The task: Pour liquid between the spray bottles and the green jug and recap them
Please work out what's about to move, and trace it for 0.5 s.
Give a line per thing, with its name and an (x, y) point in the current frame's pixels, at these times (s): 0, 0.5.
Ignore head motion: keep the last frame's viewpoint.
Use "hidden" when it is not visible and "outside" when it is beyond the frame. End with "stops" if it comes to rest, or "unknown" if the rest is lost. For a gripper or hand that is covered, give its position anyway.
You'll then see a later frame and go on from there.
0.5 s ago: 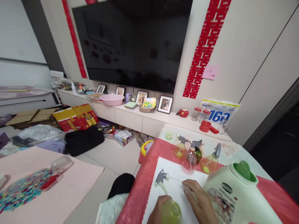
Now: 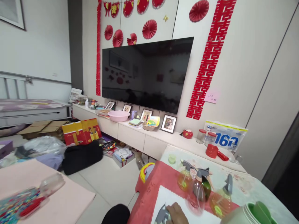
grey and pale green spray head with tube: (189, 212) (236, 203)

